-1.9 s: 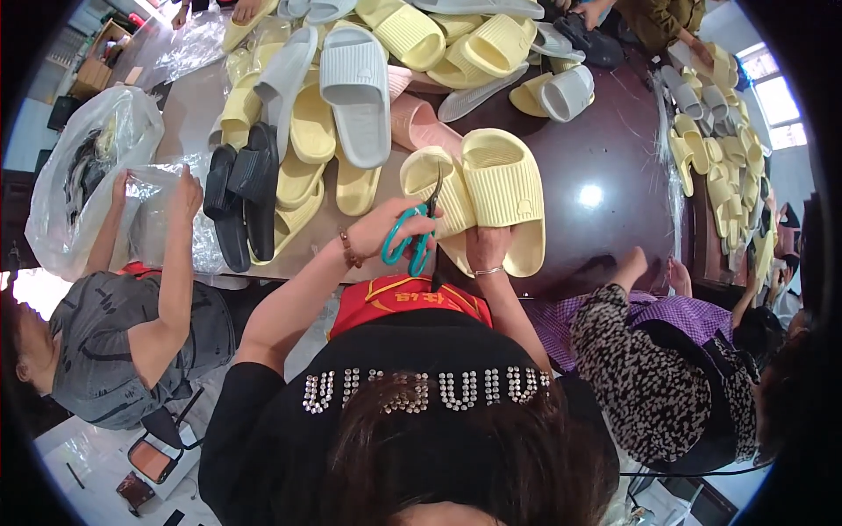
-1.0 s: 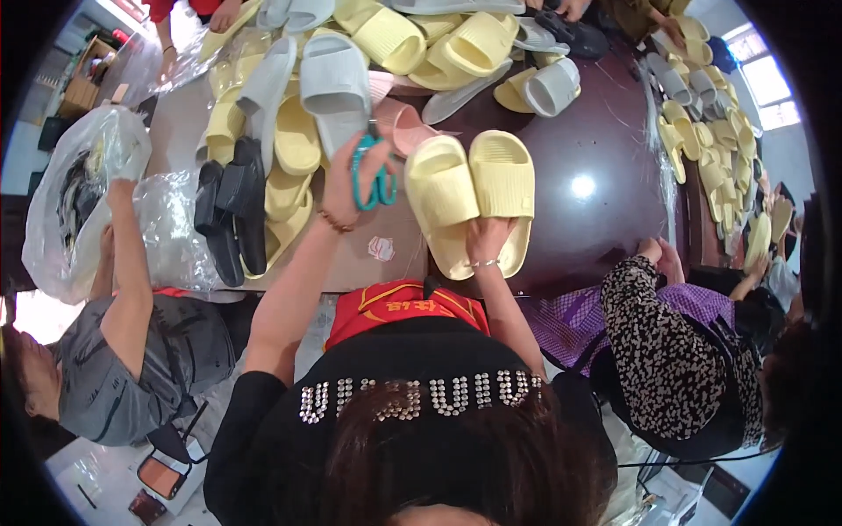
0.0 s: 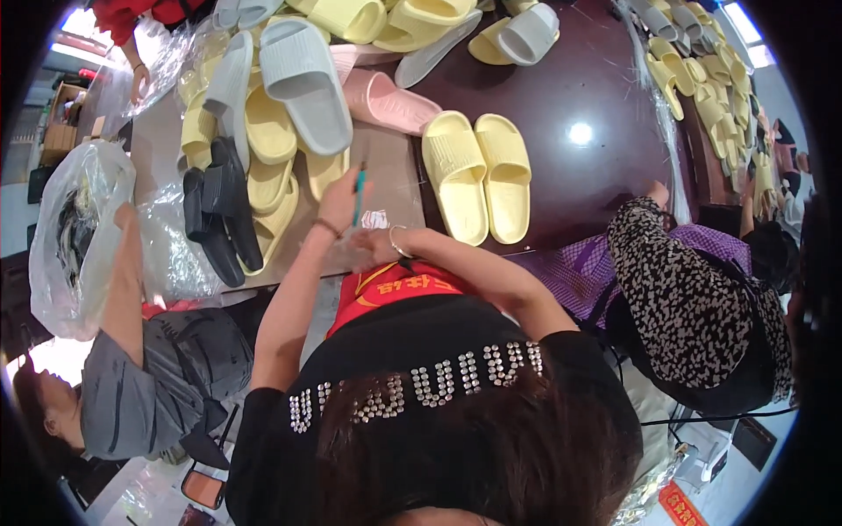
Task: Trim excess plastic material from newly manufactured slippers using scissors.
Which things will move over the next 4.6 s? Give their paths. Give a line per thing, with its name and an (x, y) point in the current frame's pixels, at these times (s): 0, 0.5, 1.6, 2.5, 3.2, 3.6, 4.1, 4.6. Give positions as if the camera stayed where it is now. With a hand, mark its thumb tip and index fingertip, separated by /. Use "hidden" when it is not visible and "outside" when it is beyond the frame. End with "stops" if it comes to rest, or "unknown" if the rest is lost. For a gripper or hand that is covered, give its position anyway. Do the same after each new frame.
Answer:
teal-handled scissors: (359, 192) (398, 208) (293, 255) (273, 191) (332, 169) (318, 164) (373, 186) (366, 197)
yellow left slipper: (455, 175) (457, 172) (565, 162) (499, 132) stops
yellow right slipper: (505, 176) (507, 164) (600, 156) (580, 144) stops
gray right slipper: (305, 83) (305, 83) (305, 83) (296, 94) (457, 155) (462, 151) (438, 157) (452, 141)
gray left slipper: (230, 92) (230, 92) (230, 92) (226, 111) (352, 120) (367, 125) (392, 150) (414, 156)
left hand: (367, 184)/(361, 167) (394, 225)/(406, 201) (290, 259)/(284, 237) (284, 179)/(268, 170) (337, 169)/(324, 151) (327, 162)/(310, 143) (373, 191)/(365, 169) (371, 196)/(360, 175)
right hand: (359, 262)/(351, 245) (476, 189)/(489, 181) (583, 159)/(588, 157) (330, 132)/(335, 120) (479, 197)/(479, 191) (455, 179)/(466, 163) (407, 159)/(434, 151) (443, 159)/(449, 155)

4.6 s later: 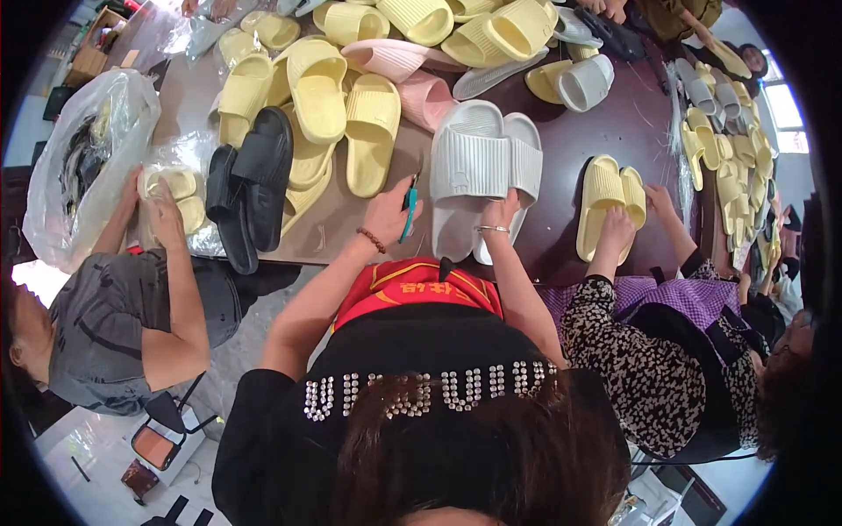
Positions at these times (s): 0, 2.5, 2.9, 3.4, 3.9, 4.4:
teal-handled scissors: (410, 204) (363, 232) (370, 225) (381, 232) (371, 223) (365, 218)
gray right slipper: (516, 174) (640, 162) (661, 163) (641, 169) stops
gray left slipper: (467, 174) (630, 118) (620, 139) stops
yellow right slipper: (517, 29) (517, 29) (517, 29) (516, 37) (462, 155) (481, 194)
yellow left slipper: (476, 43) (476, 43) (476, 43) (476, 43) (476, 43) (408, 131)
left hand: (417, 205)/(409, 179) (360, 217)/(358, 209) (378, 216)/(375, 206) (393, 231)/(389, 216) (383, 215)/(378, 202) (373, 208)/(365, 195)
right hand: (493, 184)/(497, 180) (635, 139)/(638, 138) (652, 151)/(656, 153) (527, 45)/(545, 37) (464, 171)/(467, 165) (457, 182)/(457, 160)

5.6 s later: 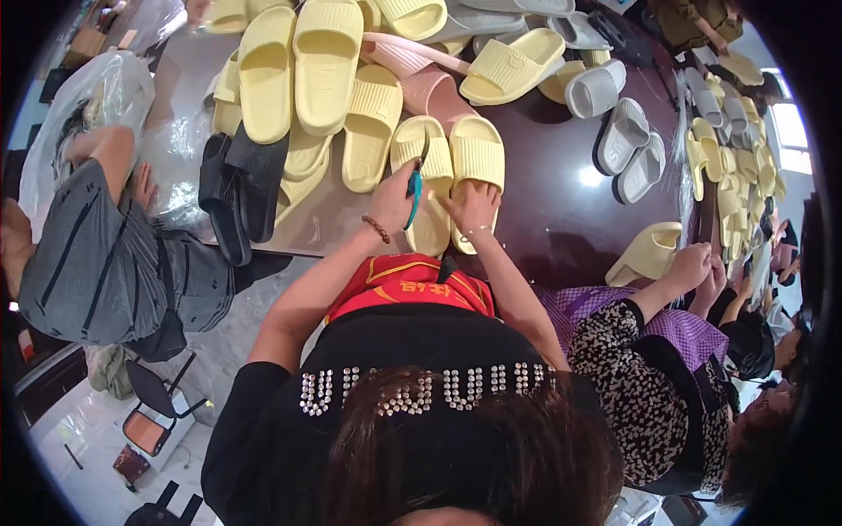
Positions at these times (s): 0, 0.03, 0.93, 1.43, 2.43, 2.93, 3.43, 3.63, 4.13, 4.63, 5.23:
teal-handled scissors: (416, 184) (418, 185) (440, 211) (447, 207) (407, 174) (431, 208) (436, 188) (418, 181) (393, 154) (307, 194) (414, 221)
yellow right slipper: (476, 178) (477, 178) (506, 173) (508, 177) (503, 166) (513, 175) (510, 184) (517, 184) (521, 174) (539, 196) (535, 193)
yellow left slipper: (424, 178) (424, 178) (442, 168) (438, 167) (440, 174) (443, 171) (436, 179) (458, 186) (455, 177) (499, 178) (492, 175)
left hand: (424, 186)/(416, 159) (425, 188)/(418, 161) (456, 209)/(463, 194) (464, 199)/(471, 194) (421, 165)/(425, 151) (443, 211)/(455, 197) (454, 183)/(459, 177) (434, 170)/(439, 165) (411, 149)/(396, 128) (321, 198)/(316, 181) (413, 228)/(415, 203)
right hand: (451, 192)/(465, 181) (449, 190)/(465, 178) (465, 189)/(488, 168) (459, 198)/(480, 175) (462, 183)/(480, 159) (470, 185)/(490, 163) (466, 194)/(484, 172) (476, 192)/(494, 171) (485, 188)/(502, 167) (530, 180)/(533, 168) (528, 174)/(536, 156)

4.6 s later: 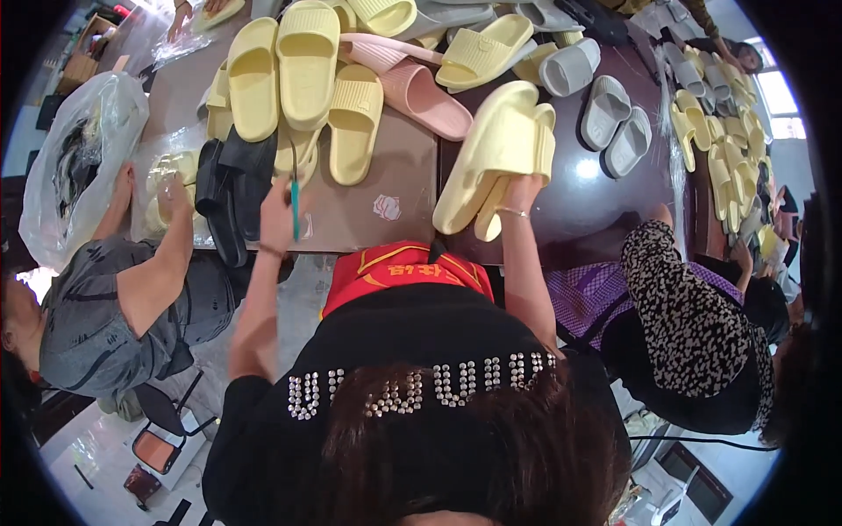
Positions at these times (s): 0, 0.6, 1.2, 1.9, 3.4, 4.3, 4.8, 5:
teal-handled scissors: (295, 195) (402, 207) (356, 200) (367, 211) (259, 142) (264, 178) (390, 173) (380, 156)
yellow right slipper: (526, 164) (519, 154) (597, 163) (634, 214) (623, 210) stops
yellow left slipper: (484, 155) (473, 145) (554, 161) (600, 209) (590, 200) stops
yellow left slipper: (254, 79) (254, 79) (254, 79) (254, 79) (273, 79) (413, 167) (405, 173) (403, 174)
yellow right slipper: (308, 63) (308, 63) (308, 63) (308, 63) (329, 56) (468, 170) (460, 171) (457, 173)
left hand: (309, 198)/(302, 181) (402, 213)/(401, 188) (370, 195)/(366, 178) (370, 209)/(363, 193) (265, 146)/(247, 138) (271, 170)/(251, 157) (392, 179)/(384, 156) (383, 164)/(372, 141)
right hand: (517, 158)/(518, 147) (512, 147)/(518, 130) (580, 171)/(582, 170) (608, 201)/(607, 201) (286, 59)/(322, 51) (438, 175)/(457, 165) (419, 177)/(455, 165) (427, 190)/(454, 176)

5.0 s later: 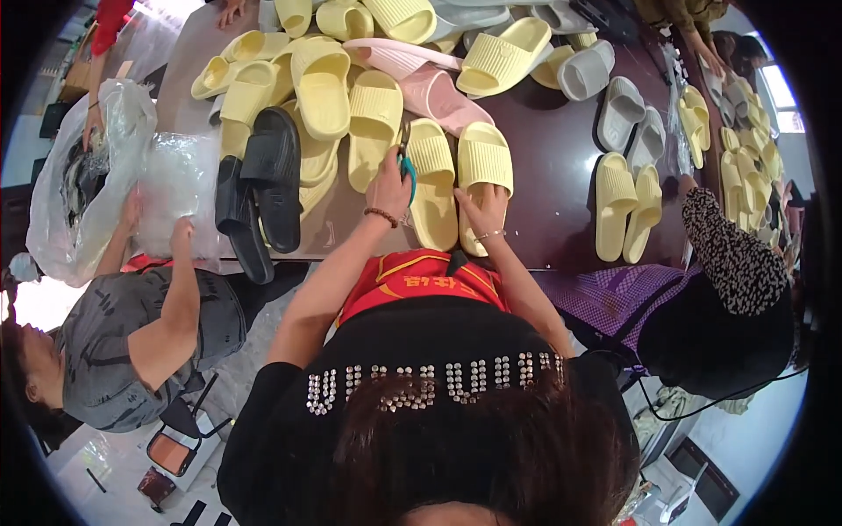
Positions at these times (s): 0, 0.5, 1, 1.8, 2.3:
teal-handled scissors: (404, 163) (415, 161) (407, 158) (414, 191) (436, 200)
left hand: (408, 172)/(395, 148) (413, 174)/(407, 149) (414, 162)/(402, 138) (423, 197)/(418, 177) (436, 216)/(432, 184)
right hand: (455, 197)/(479, 181) (456, 176)/(479, 163) (455, 182)/(465, 177) (442, 180)/(462, 186) (443, 186)/(468, 187)

